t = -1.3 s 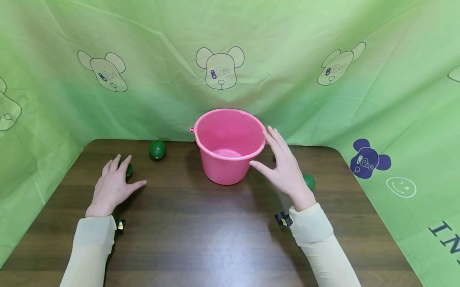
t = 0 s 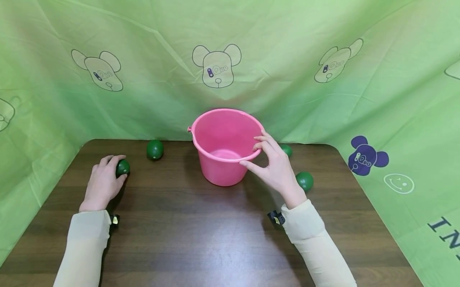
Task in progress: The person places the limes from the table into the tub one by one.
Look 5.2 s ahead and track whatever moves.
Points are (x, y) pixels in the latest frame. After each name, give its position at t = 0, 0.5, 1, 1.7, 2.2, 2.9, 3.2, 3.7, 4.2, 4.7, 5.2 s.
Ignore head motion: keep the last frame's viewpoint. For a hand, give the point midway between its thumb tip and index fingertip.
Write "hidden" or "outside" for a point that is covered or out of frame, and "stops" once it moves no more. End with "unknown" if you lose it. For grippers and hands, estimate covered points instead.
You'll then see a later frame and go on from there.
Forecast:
pink plastic tub: (227, 147) (226, 150) (226, 154) (225, 157) (221, 162) (212, 172) (212, 175) stops
green lime: (122, 167) (126, 159) (131, 150) (134, 144) (136, 142) (136, 143) (137, 143) (140, 145) (147, 149) (156, 152) (168, 158)
left hand: (137, 166) (142, 156) (148, 147) (151, 143) (152, 141) (151, 141) (152, 142) (155, 145) (163, 149) (172, 153) (181, 159)
right hand: (260, 157) (260, 162) (260, 167) (261, 173) (259, 179) (253, 193) (252, 197) (250, 184) (256, 172) (252, 173) (252, 173)

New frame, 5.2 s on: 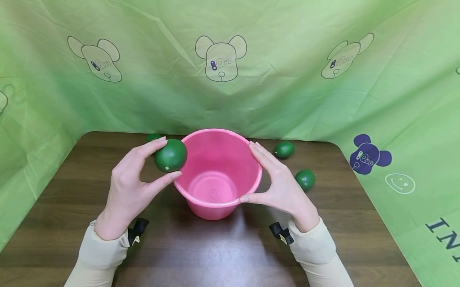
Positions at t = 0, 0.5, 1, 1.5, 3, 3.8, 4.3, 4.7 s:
green lime: (170, 155) (183, 164) (188, 170) (194, 174) (220, 198) stops
left hand: (184, 157) (194, 166) (200, 170) (208, 174) (212, 178) (210, 172) (204, 166) (195, 160)

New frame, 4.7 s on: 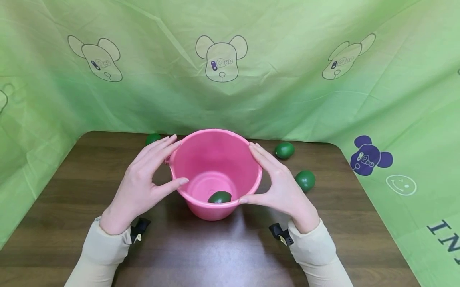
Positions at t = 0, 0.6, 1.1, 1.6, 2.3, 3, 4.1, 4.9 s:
left hand: (195, 161) (180, 152) (171, 147) (165, 141) (164, 134) (164, 132) (172, 138) (172, 138)

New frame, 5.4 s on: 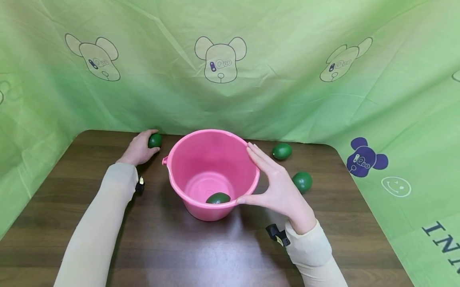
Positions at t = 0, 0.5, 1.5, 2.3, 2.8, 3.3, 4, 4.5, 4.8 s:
pink plastic tub: (213, 175) (213, 175) (213, 175) (206, 187) (208, 190) (208, 190) (208, 189) (208, 190) hidden
green lime: (155, 141) (152, 136) hidden (148, 124) (147, 123) (144, 127) (141, 134) (141, 135) (139, 136)
right hand: (254, 174) (254, 174) (254, 176) (250, 189) (254, 195) (251, 192) (249, 190) (249, 189) unknown

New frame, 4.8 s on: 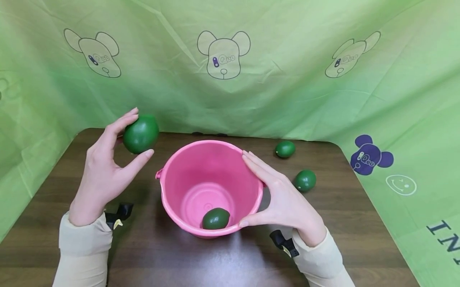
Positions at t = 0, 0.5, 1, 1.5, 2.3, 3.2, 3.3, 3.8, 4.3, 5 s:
green lime: (141, 134) (140, 137) (146, 142) (159, 157) (178, 171) (184, 180) (184, 179) (185, 181) (213, 190) (213, 190)
left hand: (157, 136) (157, 137) (162, 144) (176, 159) (196, 176) (203, 185) stops

